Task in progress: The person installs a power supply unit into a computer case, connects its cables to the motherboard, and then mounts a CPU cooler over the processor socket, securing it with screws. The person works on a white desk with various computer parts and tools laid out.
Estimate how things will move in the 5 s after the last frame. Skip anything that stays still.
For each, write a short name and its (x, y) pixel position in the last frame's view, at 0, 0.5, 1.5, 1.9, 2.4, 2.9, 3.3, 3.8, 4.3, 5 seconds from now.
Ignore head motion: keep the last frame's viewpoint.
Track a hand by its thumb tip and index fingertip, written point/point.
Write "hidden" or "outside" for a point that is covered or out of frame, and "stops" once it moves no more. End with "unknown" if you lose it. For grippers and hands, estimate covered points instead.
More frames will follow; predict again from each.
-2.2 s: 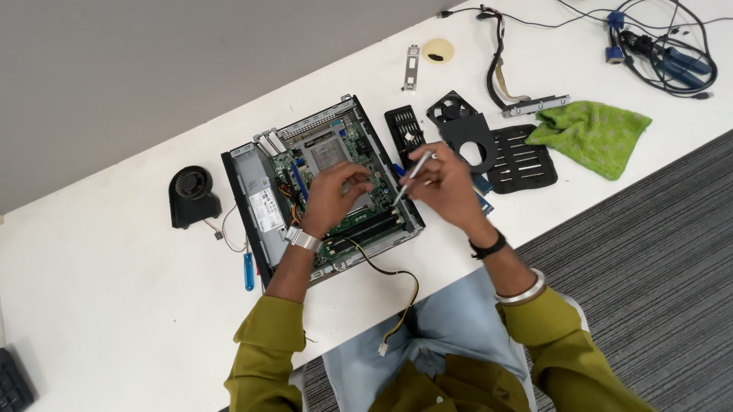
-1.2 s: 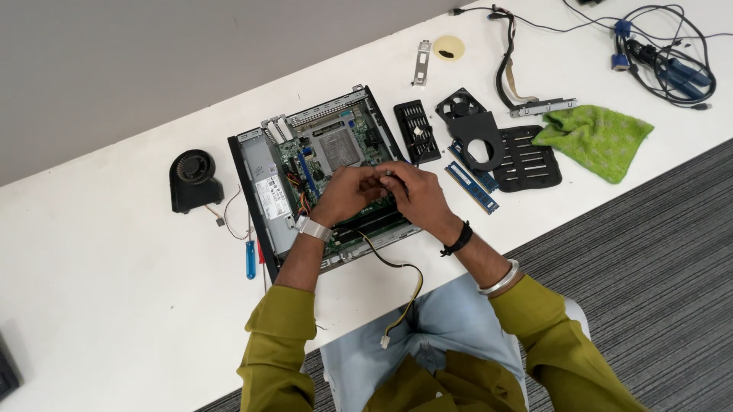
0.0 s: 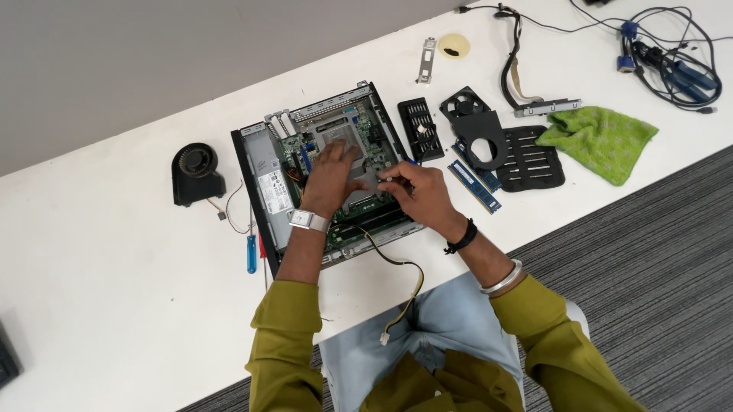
left hand: (366, 189)/(356, 148) (362, 190)/(355, 147) (362, 189)/(355, 146) (361, 189)/(355, 146) (362, 189)/(355, 147) (353, 178)/(356, 146) stops
right hand: (382, 185)/(384, 177) (386, 185)/(376, 168) (385, 189)/(383, 179) (379, 187)/(374, 170) (380, 186)/(379, 172) (386, 181)/(369, 165) (382, 182)/(379, 173) (392, 179)/(371, 172) (371, 191)/(374, 170) (374, 184)/(367, 170)

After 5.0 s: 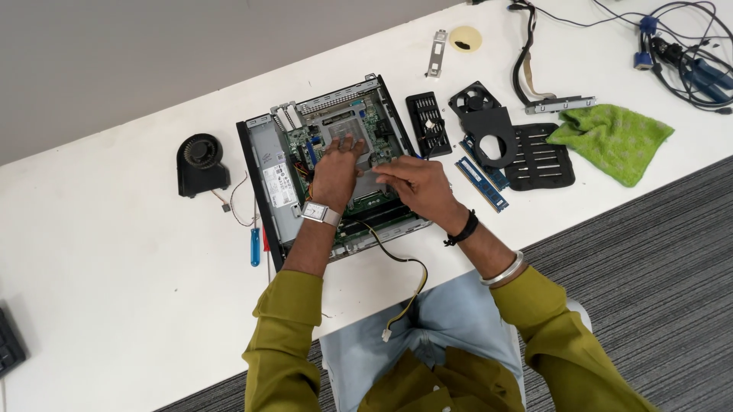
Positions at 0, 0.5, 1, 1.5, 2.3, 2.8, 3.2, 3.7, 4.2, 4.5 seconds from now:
right hand: (380, 180)/(374, 167) (377, 187)/(398, 177) (395, 183)/(372, 166) (378, 186)/(378, 169) (377, 178)/(399, 178) (391, 184)/(378, 174) (380, 188)/(396, 173) (391, 180)/(384, 170) (396, 189)/(391, 176) (391, 183)/(391, 176)

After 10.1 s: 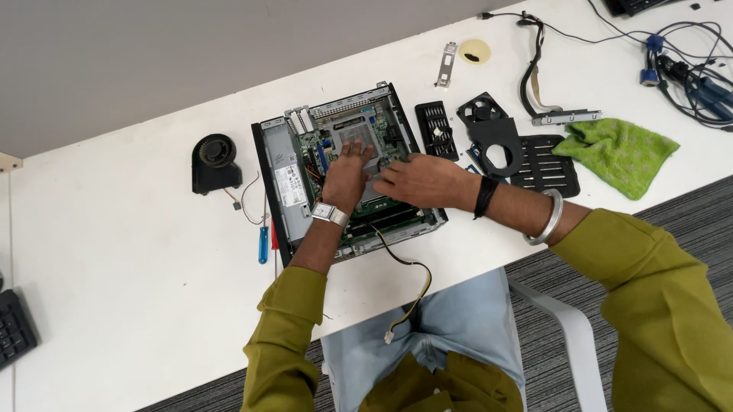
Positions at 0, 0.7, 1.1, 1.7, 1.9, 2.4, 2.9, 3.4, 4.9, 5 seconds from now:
silver precision screwdriver: (380, 177) (385, 174) (386, 177) (384, 181) (384, 183) (386, 180) (379, 181) (389, 180) (342, 159) (342, 159)
left hand: (368, 179)/(371, 148) (366, 178)/(369, 149) (366, 179)/(370, 149) (367, 180)/(370, 149) (368, 180)/(370, 150) (367, 178)/(370, 148) (368, 179)/(371, 147) (368, 180)/(371, 150) (343, 171)/(340, 170) (343, 172)/(339, 171)
right hand: (398, 191)/(390, 183) (403, 186)/(397, 177) (400, 188)/(397, 180) (404, 192)/(395, 182) (399, 194)/(399, 187) (398, 192)/(401, 182) (398, 192)/(388, 184) (408, 191)/(401, 184) (336, 162)/(340, 155) (336, 162)/(339, 155)

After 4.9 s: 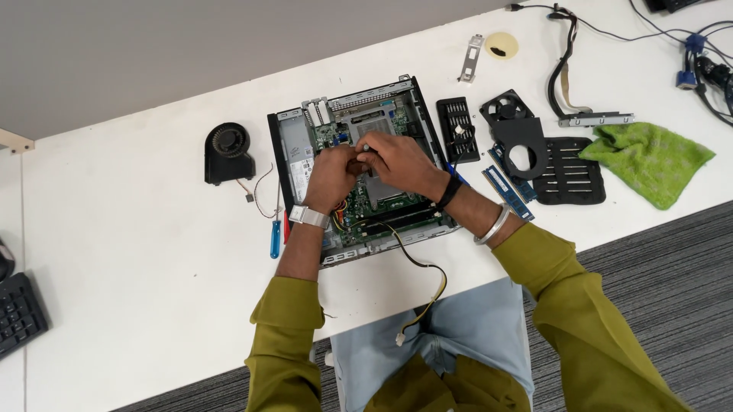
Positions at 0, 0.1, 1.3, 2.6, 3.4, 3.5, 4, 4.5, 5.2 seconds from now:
left hand: (364, 164)/(361, 163) (364, 165)/(360, 164) (362, 165)/(364, 158) (362, 165)/(365, 161) (363, 164)/(365, 158) (364, 165)/(365, 159) (358, 166)/(359, 163) (358, 167)/(361, 159) (372, 184)/(357, 151)
right hand: (358, 155)/(362, 148) (358, 155)/(362, 148) (358, 163)/(364, 149) (355, 162)/(356, 151) (358, 159)/(358, 151) (358, 158)/(361, 150) (355, 162)/(360, 152) (355, 164)/(359, 152) (371, 143)/(374, 136)

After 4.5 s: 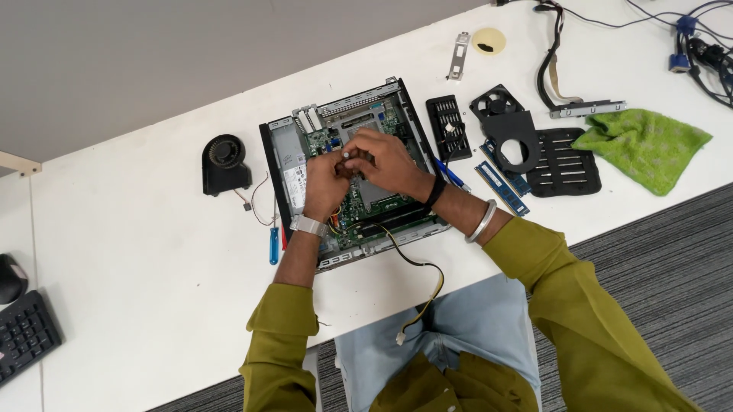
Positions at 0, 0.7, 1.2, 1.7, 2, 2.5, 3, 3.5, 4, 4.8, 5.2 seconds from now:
silver precision screwdriver: (346, 158) (360, 149) (403, 152) (411, 167) (413, 166) (410, 167) (407, 173) (407, 180) (411, 179) (416, 182) (416, 182)
left hand: (349, 168)/(352, 160) (364, 184)/(347, 152) (368, 196)/(348, 168) (378, 198)/(343, 162) (383, 194)/(345, 164) (386, 187)/(344, 162) (385, 186)/(344, 162) (384, 186)/(344, 161) (394, 198)/(376, 171) (408, 197)/(408, 184) (402, 193)/(412, 182)
right hand: (344, 165)/(348, 153) (358, 144)/(361, 136) (402, 139)/(398, 125) (410, 167)/(404, 153) (409, 166)/(406, 153) (408, 165)/(406, 155) (406, 172)/(404, 162) (402, 184)/(404, 174) (400, 188)/(410, 179) (409, 182)/(417, 178) (405, 187)/(412, 173)

